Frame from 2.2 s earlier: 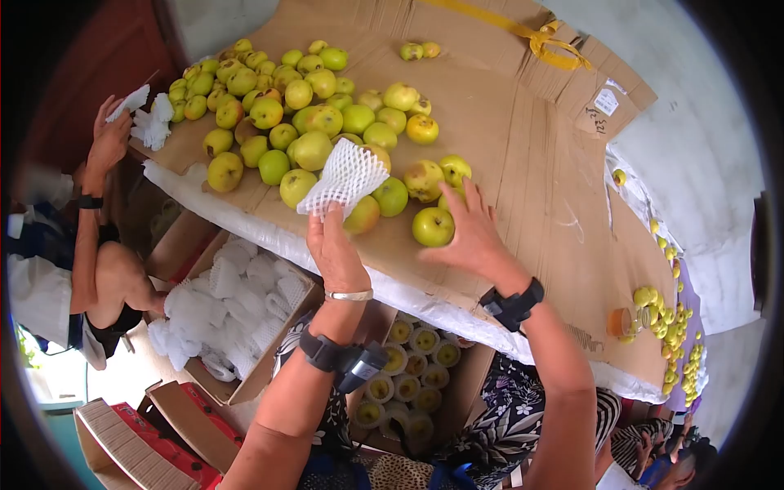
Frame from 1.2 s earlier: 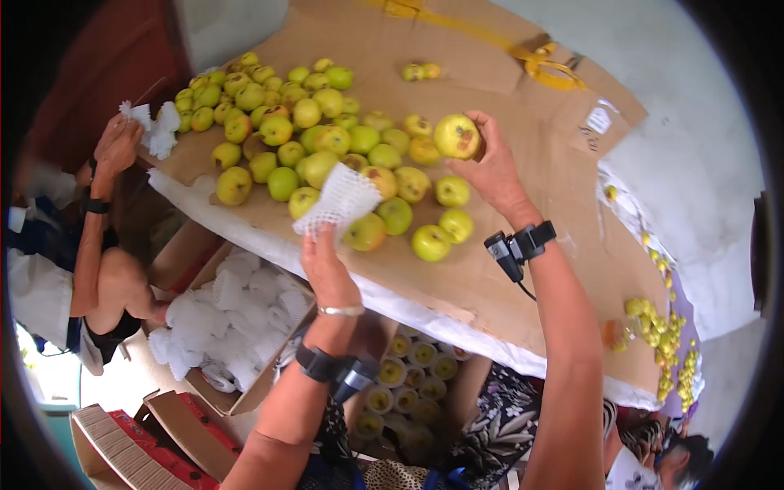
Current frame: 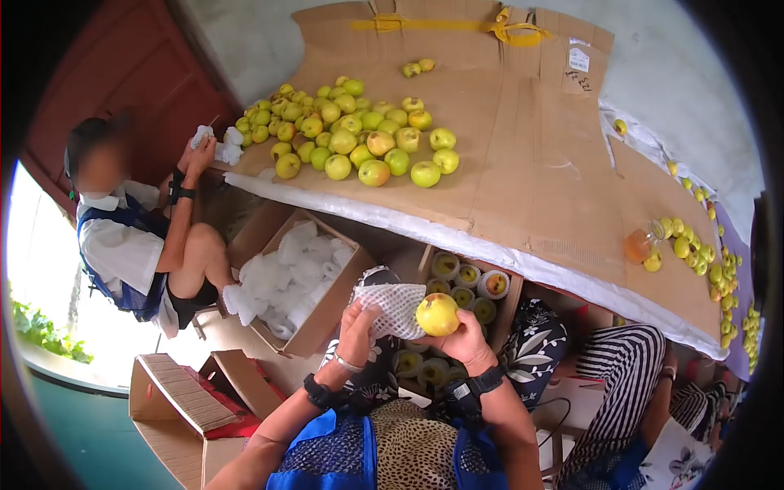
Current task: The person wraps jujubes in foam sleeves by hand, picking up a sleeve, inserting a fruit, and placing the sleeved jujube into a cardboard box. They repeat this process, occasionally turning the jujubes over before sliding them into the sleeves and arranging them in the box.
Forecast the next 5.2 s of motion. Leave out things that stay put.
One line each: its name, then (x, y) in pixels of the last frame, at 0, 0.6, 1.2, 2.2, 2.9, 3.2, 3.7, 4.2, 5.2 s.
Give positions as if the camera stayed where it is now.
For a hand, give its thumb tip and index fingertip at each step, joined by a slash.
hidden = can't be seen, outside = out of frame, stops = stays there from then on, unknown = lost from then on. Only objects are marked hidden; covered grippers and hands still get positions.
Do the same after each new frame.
yellow jujube with brown blemish: (437, 315) (419, 338) (423, 331) (438, 315) (416, 319) (408, 314) (388, 310) (440, 309) (422, 321)
white foam net sleeve: (392, 309) (401, 306) (405, 304) (429, 304) (412, 304) (411, 298) (391, 294) (440, 293) (422, 319)
left hand: (376, 306)/(388, 296) (397, 315)/(397, 309) (397, 324)/(394, 316) (433, 344)/(419, 303) (414, 323)/(400, 302) (416, 326)/(390, 290) (398, 314)/(375, 283) (417, 327)/(413, 302) (397, 287)/(409, 270)
right hand: (459, 309)/(428, 298) (431, 348)/(414, 318) (425, 346)/(420, 310) (419, 326)/(454, 292) (436, 311)/(439, 301) (430, 320)/(433, 310) (407, 339)/(428, 313) (428, 318)/(455, 293) (418, 327)/(423, 300)

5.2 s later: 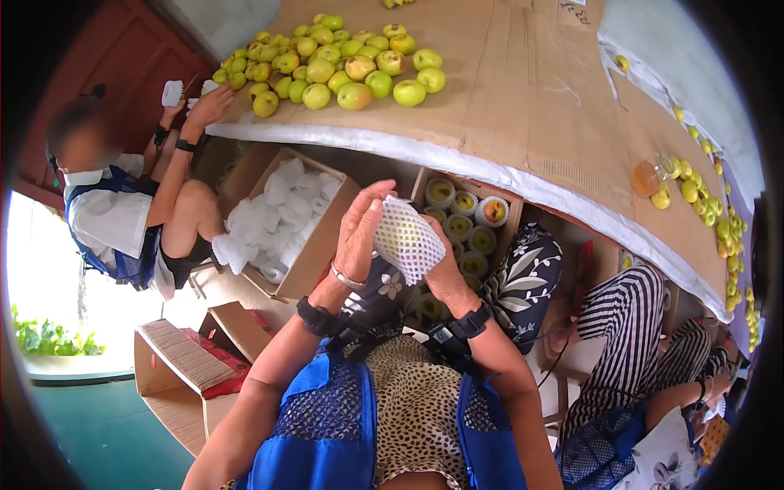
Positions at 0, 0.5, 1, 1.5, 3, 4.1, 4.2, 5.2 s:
yellow jujube with brown blemish: (407, 239) (404, 244) (379, 244) (406, 253) (422, 261) (408, 245) stops
white foam net sleeve: (408, 239) (406, 244) (384, 248) (410, 255) (421, 261) (407, 252) (409, 256) (406, 249)
left hand: (376, 201)/(390, 184) (378, 215)/(393, 202) (358, 211)/(386, 206) (386, 224)/(414, 220) (414, 239)/(419, 238) (389, 224)/(417, 219) (390, 225)/(417, 225) (389, 227)/(407, 225)
right hand: (404, 248)/(409, 220) (403, 247)/(406, 227) (444, 241)/(460, 206) (416, 278)/(430, 242) (419, 278)/(444, 240) (439, 269)/(446, 253) (434, 278)/(445, 262) (422, 273)/(432, 267)

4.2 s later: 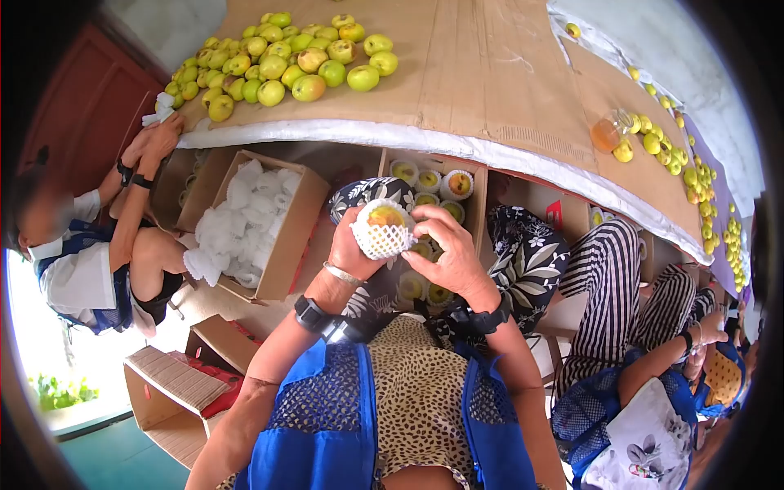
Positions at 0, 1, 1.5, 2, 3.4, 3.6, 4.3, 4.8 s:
yellow jujube with brown blemish: (383, 227) (388, 223) (382, 226) (422, 233) (393, 235) (388, 238) (365, 248) (370, 230)
white foam net sleeve: (383, 233) (382, 227) (381, 229) (422, 235) (393, 235) (387, 238) (365, 248) (370, 231)
left hand: (361, 205)/(387, 202) (359, 208)/(376, 204) (351, 204)/(385, 194) (381, 203)/(410, 203) (365, 212)/(383, 213) (356, 216)/(377, 214) (349, 232)/(362, 234) (366, 223)/(375, 224)
right hand: (412, 251)/(421, 234) (399, 248)/(408, 241) (398, 268)/(432, 210) (399, 258)/(432, 199) (411, 221)/(392, 210) (404, 225)/(387, 213) (373, 245)/(366, 236) (377, 237)/(370, 234)

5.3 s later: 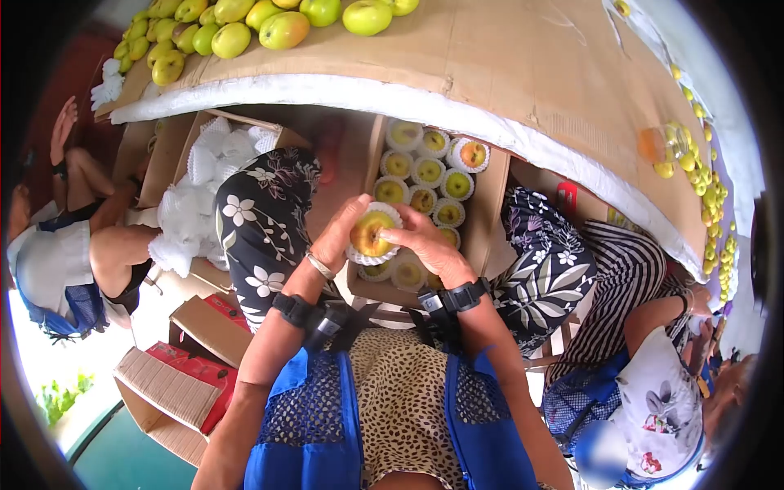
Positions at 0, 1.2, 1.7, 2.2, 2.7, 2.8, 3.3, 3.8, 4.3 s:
yellow jujube with brown blemish: (374, 233) (379, 215) (405, 157) (398, 162) stops
white foam net sleeve: (374, 235) (379, 217) (404, 160) (398, 163) stops
left hand: (358, 198)/(377, 203) (333, 187)/(364, 202) (358, 201)/(369, 202) (369, 206)/(377, 204) (375, 213)/(382, 208) (376, 212)/(382, 207) (315, 219)/(328, 196) (239, 251)/(236, 243) (242, 245)/(242, 236)
right hand: (385, 231)/(378, 213) (394, 201)/(382, 202) (413, 144)/(415, 161) (406, 158)/(409, 165) (401, 156)/(414, 160) (401, 156)/(412, 164) (456, 162)/(460, 168) (531, 222)/(517, 216) (529, 218)/(518, 211)

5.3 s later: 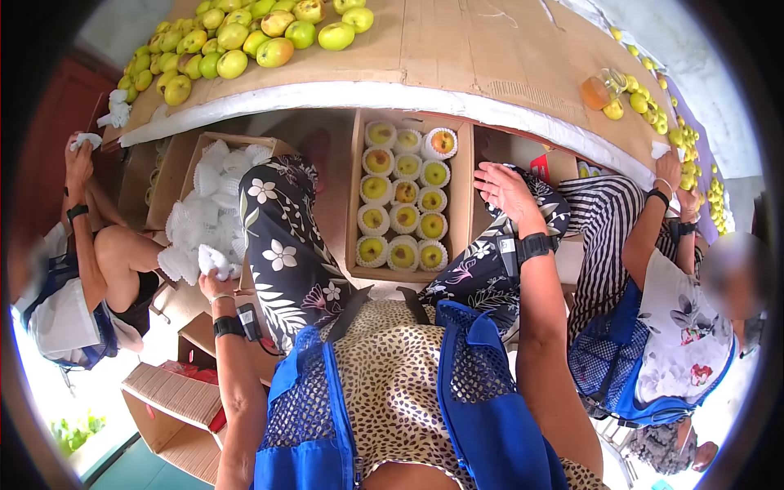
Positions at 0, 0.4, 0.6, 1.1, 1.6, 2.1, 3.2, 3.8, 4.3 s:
white foam net sleeve: (214, 261) (225, 243) (273, 236) (334, 276) (342, 269) (344, 264) (346, 250) (348, 239) (342, 233)
left hand: (213, 268)/(209, 263) (203, 246)/(210, 228) (251, 231)/(262, 217) (333, 269)/(328, 260) (338, 259)/(337, 251) (321, 252)/(333, 244) (359, 270)/(343, 255) (325, 240)/(324, 236) (312, 237)/(303, 219)
right hand: (489, 167)/(481, 165) (485, 163)/(478, 159) (465, 165)/(459, 159) (355, 251)/(349, 250) (353, 252)/(348, 259) (360, 239)/(354, 234) (348, 259)/(345, 254) (373, 220)/(364, 219) (365, 233)/(362, 229)

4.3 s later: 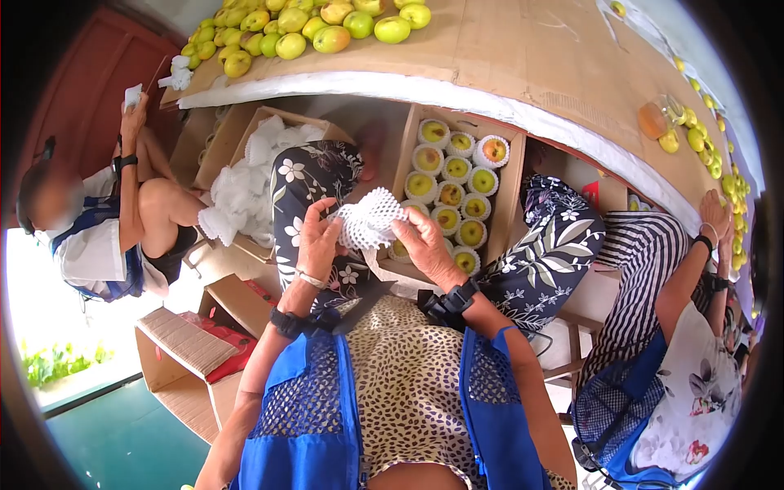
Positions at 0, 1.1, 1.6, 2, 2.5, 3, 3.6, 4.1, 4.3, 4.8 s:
white foam net sleeve: (370, 220) (372, 225) (381, 214) (376, 216) (353, 201) (281, 165) (302, 163) (305, 160) (312, 160) (388, 211)
yellow-green jujube: (392, 29) (392, 29) (392, 29) (392, 29) (392, 29) (392, 29) (389, 30) (413, 55) (441, 90) (446, 206)
left hand: (340, 219)/(336, 201) (343, 229)/(348, 198) (342, 225)/(346, 206) (371, 253)/(346, 181) (347, 222)/(340, 206) (284, 179)/(273, 165) (299, 167)/(281, 166) (299, 167)/(284, 166) (307, 169)/(285, 159) (373, 221)/(369, 205)
right hand: (391, 225)/(390, 220) (403, 215)/(400, 209) (402, 219)/(405, 211) (398, 231)/(405, 222) (364, 232)/(367, 219) (376, 94)/(382, 71) (380, 42)/(400, 12) (407, 63)/(424, 40) (459, 85)/(431, 77) (469, 207)/(439, 190)

